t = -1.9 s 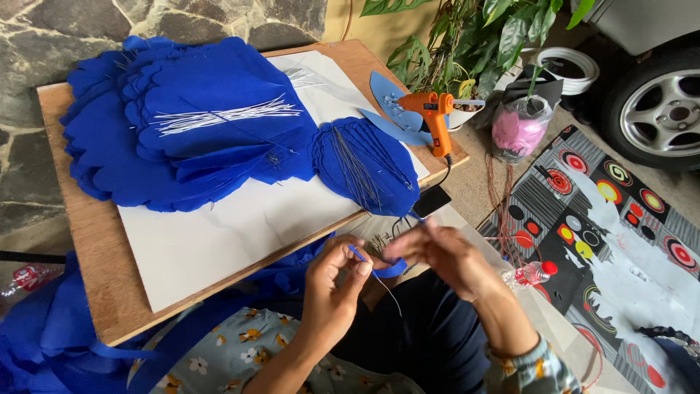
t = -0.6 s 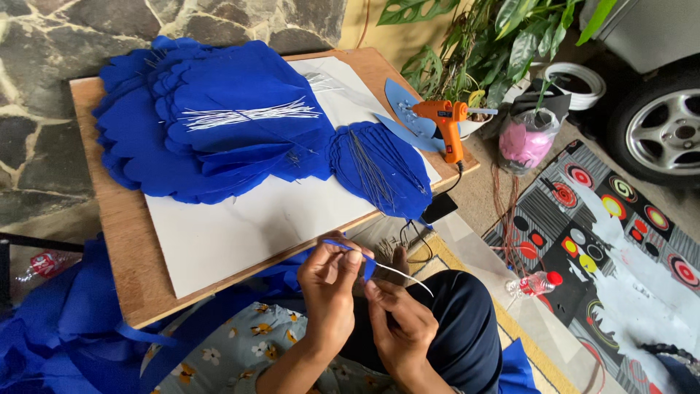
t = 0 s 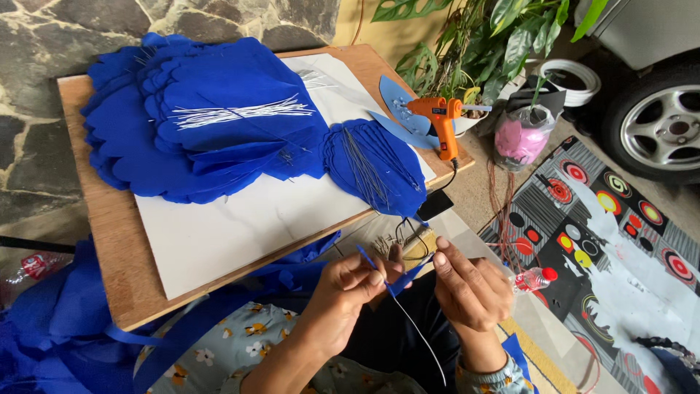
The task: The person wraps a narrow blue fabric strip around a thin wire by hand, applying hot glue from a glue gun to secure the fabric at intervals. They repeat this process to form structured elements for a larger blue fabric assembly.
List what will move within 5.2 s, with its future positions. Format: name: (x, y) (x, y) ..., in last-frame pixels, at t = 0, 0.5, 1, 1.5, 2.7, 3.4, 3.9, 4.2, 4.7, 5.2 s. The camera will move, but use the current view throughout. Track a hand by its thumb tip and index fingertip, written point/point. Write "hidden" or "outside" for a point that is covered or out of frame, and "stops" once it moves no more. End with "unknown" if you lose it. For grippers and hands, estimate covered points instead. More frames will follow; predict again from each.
thin wire partly wrapped in blue: (394, 297) (388, 269) (377, 255) (377, 256) (368, 301) (366, 288) (371, 287) (376, 272) (373, 270) (372, 264)
narrow blue fabric strip: (407, 278) (402, 261) (421, 266) (406, 269) (383, 297) (389, 294) (379, 291) (411, 297) (409, 291) (386, 281)
left hand: (388, 276)/(394, 273) (380, 258)/(388, 263) (366, 249)/(369, 251) (363, 247)/(368, 249) (350, 283)/(355, 282) (362, 281)/(364, 281) (366, 269)/(367, 272) (371, 260)/(365, 264) (364, 256)/(361, 260) (365, 253)/(358, 259)
right hand: (439, 259)/(438, 253) (461, 230)/(425, 216) (400, 267)/(400, 262) (391, 276)/(391, 251) (378, 314)/(374, 326) (380, 288)/(380, 298) (389, 292)/(387, 292) (390, 289)/(387, 289) (387, 283)/(382, 277) (387, 276)/(383, 270)

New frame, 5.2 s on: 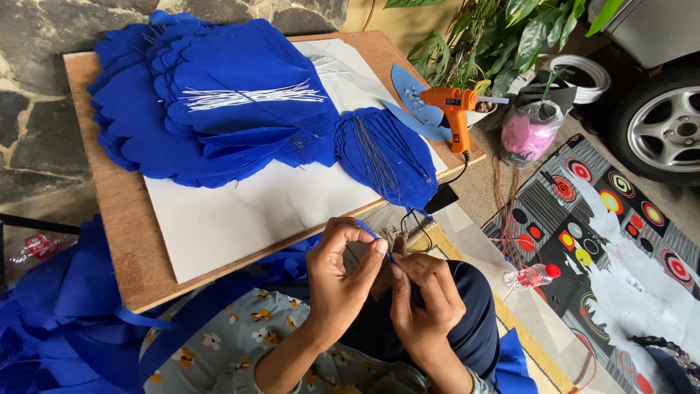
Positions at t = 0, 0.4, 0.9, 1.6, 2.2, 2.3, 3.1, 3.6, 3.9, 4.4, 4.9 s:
thin wire partly wrapped in blue: (386, 253) (386, 254) (384, 257) (387, 253) (387, 245) (387, 245) (386, 241) (384, 242) (383, 237) stops
narrow blue fabric strip: (400, 270) (411, 287) (416, 277) (415, 268) (424, 267) (425, 268) (419, 260) (419, 260) (407, 277) (397, 275) (417, 253)
left hand: (379, 241)/(373, 246) (379, 244)/(373, 248) (364, 238)/(374, 247) (364, 231)/(377, 231) (383, 240)/(375, 241) (385, 240)/(374, 241) (377, 236)/(381, 232) (381, 238)/(373, 236) (382, 234)/(374, 234) (375, 226)/(372, 222) (382, 230)/(373, 235)
right hand: (401, 264)/(397, 258) (392, 265)/(395, 261) (391, 266)/(388, 267) (392, 262)/(390, 263) (409, 256)/(390, 251) (407, 257)/(392, 253) (393, 253)/(393, 253) (396, 251)/(387, 249) (388, 254)/(389, 245) (385, 252)/(389, 243) (399, 245)/(388, 263)

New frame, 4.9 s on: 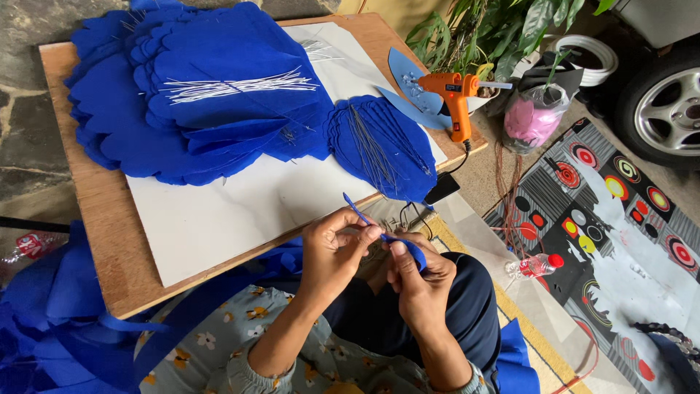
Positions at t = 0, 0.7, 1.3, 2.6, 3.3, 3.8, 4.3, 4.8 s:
narrow blue fabric strip: (415, 252) (387, 275) (418, 254) (419, 263) (411, 271) (427, 268) (427, 237) (425, 248)
left hand: (378, 229)/(368, 233) (380, 227)/(371, 236) (380, 232)/(371, 236) (376, 227)/(371, 234) (378, 227)/(368, 233) (385, 238)/(383, 234) (383, 235)/(377, 236) (377, 228)/(369, 230)
right hand: (396, 243)/(384, 263) (392, 252)/(387, 246) (398, 245)/(388, 248) (393, 247)/(388, 247) (390, 250)/(391, 249) (400, 247)/(400, 245) (392, 248)/(391, 242) (386, 247)/(387, 247)

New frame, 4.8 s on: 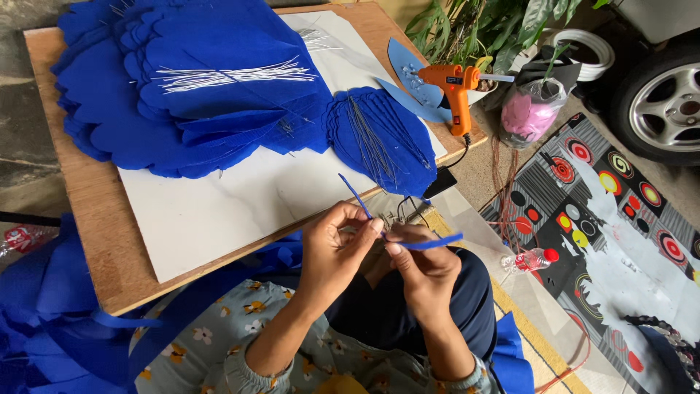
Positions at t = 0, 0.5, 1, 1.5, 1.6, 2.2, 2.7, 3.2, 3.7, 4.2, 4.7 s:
orange hot glue gun: (455, 88) (455, 88) (455, 88) (455, 88) (455, 88) (455, 88) (455, 88) (455, 88) (453, 85) (487, 74) (550, 122)
thin wire partly wrapped in blue: (375, 224) (381, 223) (374, 223) (372, 222) (375, 221) (371, 223) (368, 219) (341, 207) (268, 189) stops
narrow blue fabric strip: (427, 243) (429, 227) (425, 239) (396, 278) (403, 275) (423, 254) (416, 228) (387, 210) (317, 164) stops
left hand: (378, 223)/(370, 225) (386, 226)/(385, 219) (383, 227)/(375, 227) (376, 228)/(374, 231) (381, 225)/(378, 224) (380, 225)/(378, 228) (375, 222)/(365, 227) (354, 217)/(343, 216) (286, 191)/(282, 205) (287, 189)/(281, 202) (292, 194)/(284, 203)
right hand: (387, 242)/(388, 242) (395, 233)/(391, 243) (390, 242)/(388, 239) (383, 244)/(382, 249) (390, 242)/(389, 244) (390, 241)/(387, 241) (401, 232)/(392, 242) (395, 209)/(390, 221) (444, 106)/(457, 111) (482, 88)/(471, 86) (513, 144)/(511, 140)

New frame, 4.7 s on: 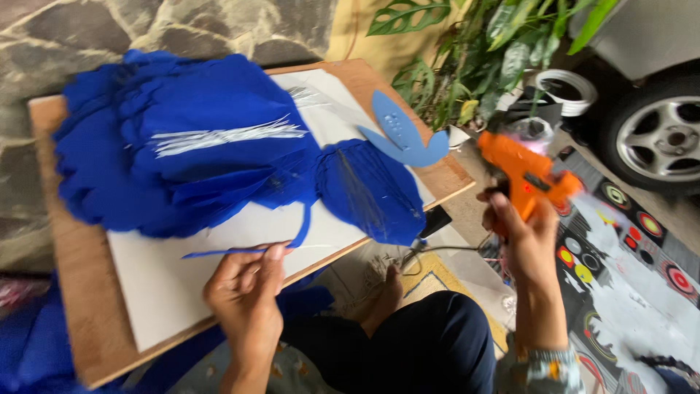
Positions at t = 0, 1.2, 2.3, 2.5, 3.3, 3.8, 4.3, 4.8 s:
orange hot glue gun: (527, 177) (419, 291) (419, 293) (420, 294) (424, 291) (427, 275) (422, 278) (426, 287)
thin wire partly wrapped in blue: (257, 251) (283, 260) (289, 263) (291, 264) (294, 265) (293, 261) (300, 265) (301, 265)
narrow blue fabric strip: (305, 224) (320, 227) (325, 231) (327, 231) (329, 233) stops
left hand: (277, 252)/(270, 261) (304, 261)/(297, 268) (310, 263)/(305, 269) (311, 264)/(307, 271) (314, 265)/(313, 267) (315, 263)/(309, 272) stops
right hand: (495, 195)/(494, 190) (417, 307)/(408, 288) (415, 309)/(405, 291) (415, 308)/(400, 296) (418, 307)/(425, 331) (442, 285)/(412, 292) (431, 289)/(401, 296) (428, 302)/(405, 303)

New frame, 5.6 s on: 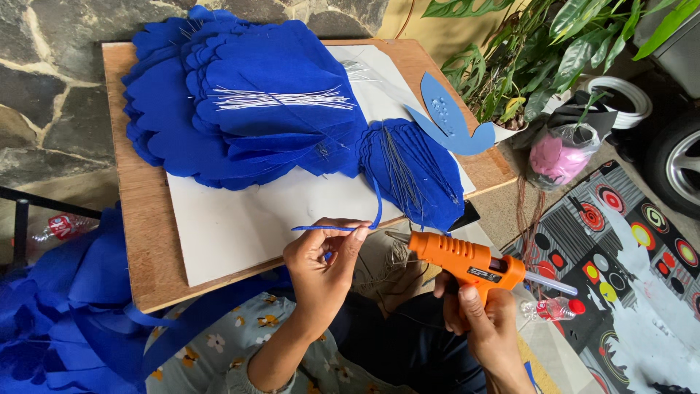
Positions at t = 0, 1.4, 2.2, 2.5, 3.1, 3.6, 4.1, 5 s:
orange hot glue gun: (470, 267) (471, 276) (470, 277) (473, 278) (488, 225) (508, 122) (490, 123) (496, 124)
narrow blue fabric strip: (380, 205) (385, 207) (385, 206) (388, 206) (379, 203) (375, 194) (373, 193) (401, 231)
left hand: (363, 231)/(357, 240) (369, 233)/(365, 242) (369, 232)/(369, 234) (372, 234)/(370, 239) (365, 222)/(361, 231) (360, 225)/(357, 222) (356, 223)/(354, 217) (365, 242)/(356, 245)
right hand: (468, 285)/(438, 291) (464, 295)/(443, 276) (460, 295)/(445, 280) (462, 296)/(446, 282) (490, 241)/(456, 238) (494, 134)/(490, 139) (475, 141)/(485, 146) (411, 222)/(388, 211)

